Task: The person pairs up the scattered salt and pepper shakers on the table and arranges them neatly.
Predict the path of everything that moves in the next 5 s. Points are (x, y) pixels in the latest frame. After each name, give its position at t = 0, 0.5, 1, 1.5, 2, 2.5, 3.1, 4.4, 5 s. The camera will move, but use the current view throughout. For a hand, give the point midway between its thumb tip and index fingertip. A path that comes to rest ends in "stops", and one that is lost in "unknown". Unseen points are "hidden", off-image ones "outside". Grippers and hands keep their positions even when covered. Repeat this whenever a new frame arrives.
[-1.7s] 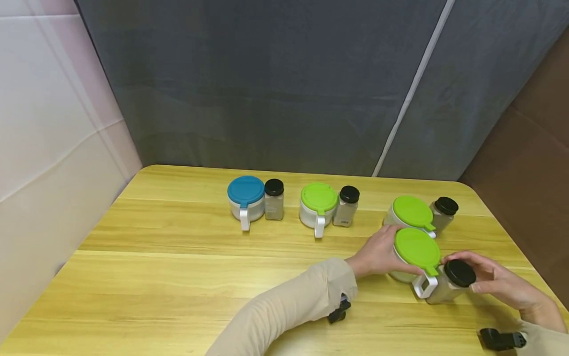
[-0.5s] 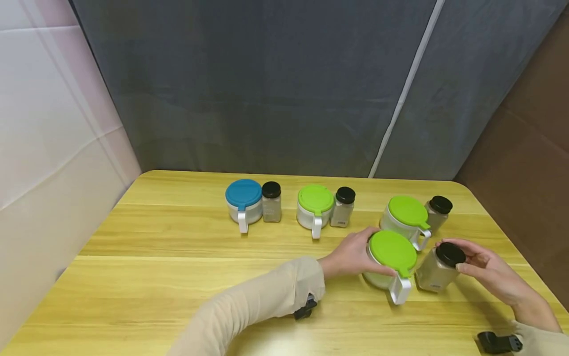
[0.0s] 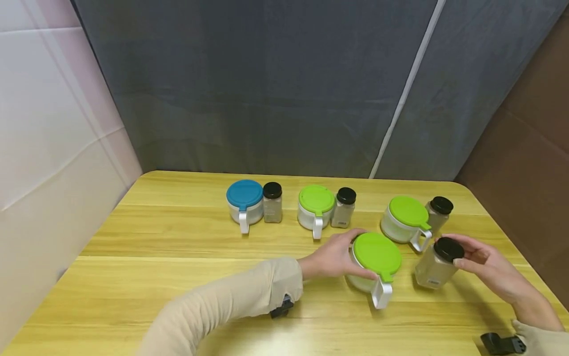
white seasoning pot with green lid: (374, 264) (343, 262) (314, 259) (283, 260) (265, 261) (249, 265) (234, 264) (225, 258) (227, 255)
glass shaker with black cap: (438, 264) (444, 254) (444, 250) (428, 250) (397, 252) (365, 261) (341, 267) (285, 263) (269, 257)
left hand: (359, 252) (329, 250) (299, 248) (269, 249) (251, 250) (234, 253) (220, 253) (210, 247) (213, 245)
right hand: (434, 247) (439, 239) (438, 235) (422, 234) (390, 236) (358, 244) (332, 252) (273, 248) (257, 242)

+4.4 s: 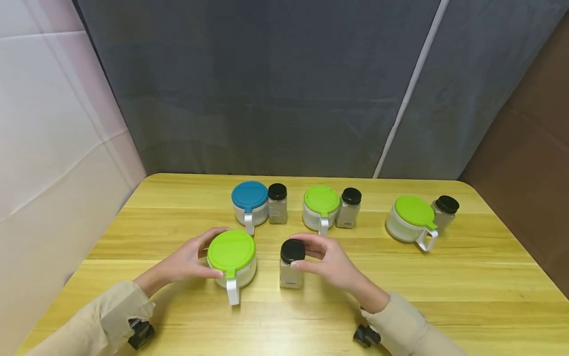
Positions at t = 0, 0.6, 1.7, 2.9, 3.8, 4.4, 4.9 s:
glass shaker with black cap: (293, 264) (277, 258) (267, 253) stops
left hand: (217, 249) (219, 247) (217, 243) (214, 238) (233, 206) (274, 212) (313, 227)
right hand: (280, 249) (263, 244) (254, 238) (253, 238) (310, 225) (366, 216) (410, 216)

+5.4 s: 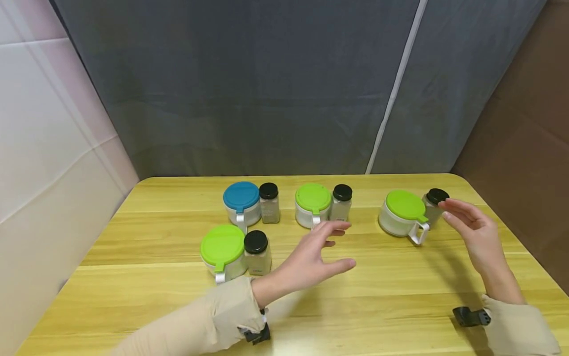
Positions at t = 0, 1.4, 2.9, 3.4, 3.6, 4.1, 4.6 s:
left hand: (339, 241) (374, 212) (388, 207) (389, 206) (389, 206) (390, 208) (390, 212)
right hand: (434, 210) (434, 200) (424, 200) stops

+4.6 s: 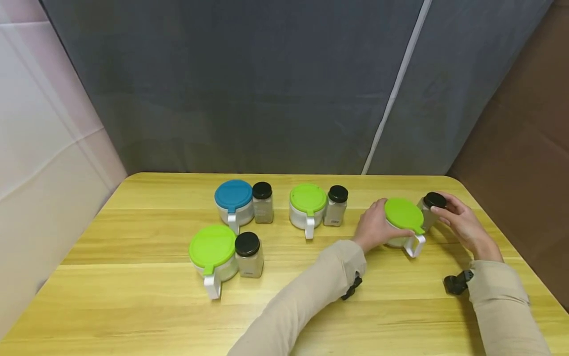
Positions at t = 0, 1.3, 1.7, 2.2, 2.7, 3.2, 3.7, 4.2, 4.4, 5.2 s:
white seasoning pot with green lid: (401, 222) (400, 253) (386, 264) (358, 276) (334, 280) (317, 278) (307, 278) (308, 273) (308, 272) (308, 267)
glass shaker with black cap: (429, 212) (446, 223) (443, 231) (430, 239) (401, 251) (374, 259) (358, 266) (350, 270) (348, 268) (345, 263)
left hand: (386, 215) (384, 241) (370, 252) (342, 263) (319, 267) (301, 266) (291, 266) (292, 263) (292, 261) (292, 257)
right hand: (419, 202) (438, 210) (438, 218) (422, 226) (393, 237) (366, 246) (349, 253) (340, 257) (337, 256) (332, 252)

